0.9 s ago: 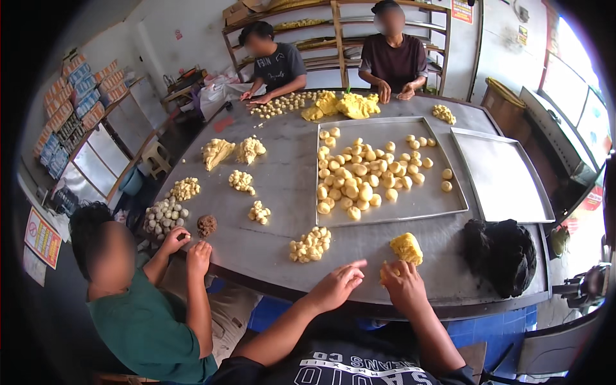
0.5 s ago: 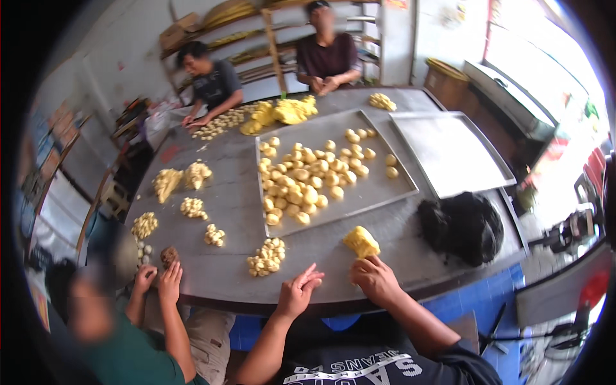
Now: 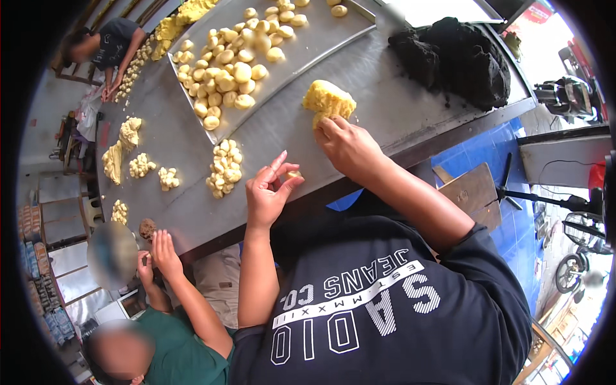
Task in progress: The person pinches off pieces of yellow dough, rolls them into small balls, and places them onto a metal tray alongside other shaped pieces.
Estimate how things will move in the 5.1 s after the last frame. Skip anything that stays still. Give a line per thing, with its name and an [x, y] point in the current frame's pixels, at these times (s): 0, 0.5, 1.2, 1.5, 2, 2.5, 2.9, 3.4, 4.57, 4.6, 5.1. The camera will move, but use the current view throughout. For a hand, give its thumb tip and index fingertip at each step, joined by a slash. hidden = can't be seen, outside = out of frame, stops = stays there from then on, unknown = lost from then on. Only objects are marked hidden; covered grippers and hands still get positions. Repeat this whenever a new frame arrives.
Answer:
small yellow dough chunk: [320, 120] [314, 125] [324, 164] [341, 140] [346, 138] [341, 137] [334, 138] [326, 126] [363, 121] [363, 121] [366, 116]
small pale yellow dough ball: [292, 175] [290, 179] [286, 183] [285, 184] [266, 167] [249, 152] stops
tiny yellow dough piece: hidden hidden hidden hidden hidden hidden hidden hidden [296, 150] [293, 151] [270, 151]
left hand: [299, 178]/[287, 153] [300, 182]/[283, 156] [294, 155]/[287, 163] [292, 187]/[286, 175] [231, 153]/[219, 153] [249, 158]/[236, 148] [212, 159]/[208, 151] [202, 167]/[206, 163] [289, 153]/[285, 144] [288, 155]/[284, 145] [294, 168]/[294, 160]
right hand: [330, 148]/[321, 136] [324, 150]/[320, 143] [338, 176]/[331, 172] [349, 146]/[334, 129] [357, 138]/[353, 113] [347, 150]/[338, 130] [344, 158]/[333, 153] [339, 138]/[330, 126] [306, 157]/[300, 141] [299, 157]/[293, 141] [373, 128]/[365, 122]

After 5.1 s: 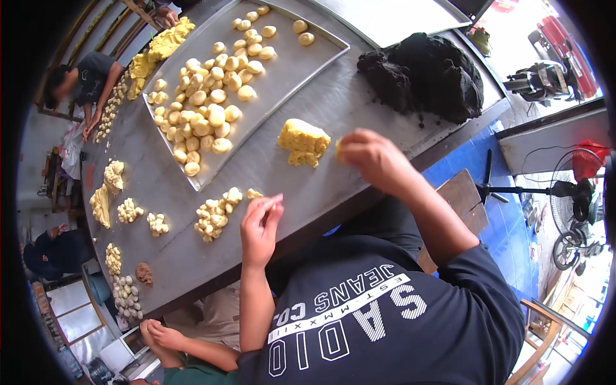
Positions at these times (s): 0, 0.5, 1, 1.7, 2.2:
small yellow dough chunk: [342, 150] [309, 222] [320, 169] stops
left hand: [278, 206]/[277, 197] [271, 214]/[267, 203] [281, 212]/[270, 203] [277, 218]/[270, 212] [280, 165]/[272, 173]
right hand: [349, 159]/[342, 154] [323, 236]/[317, 233] [331, 182]/[323, 178] [322, 182]/[316, 175] [326, 183]/[321, 177]

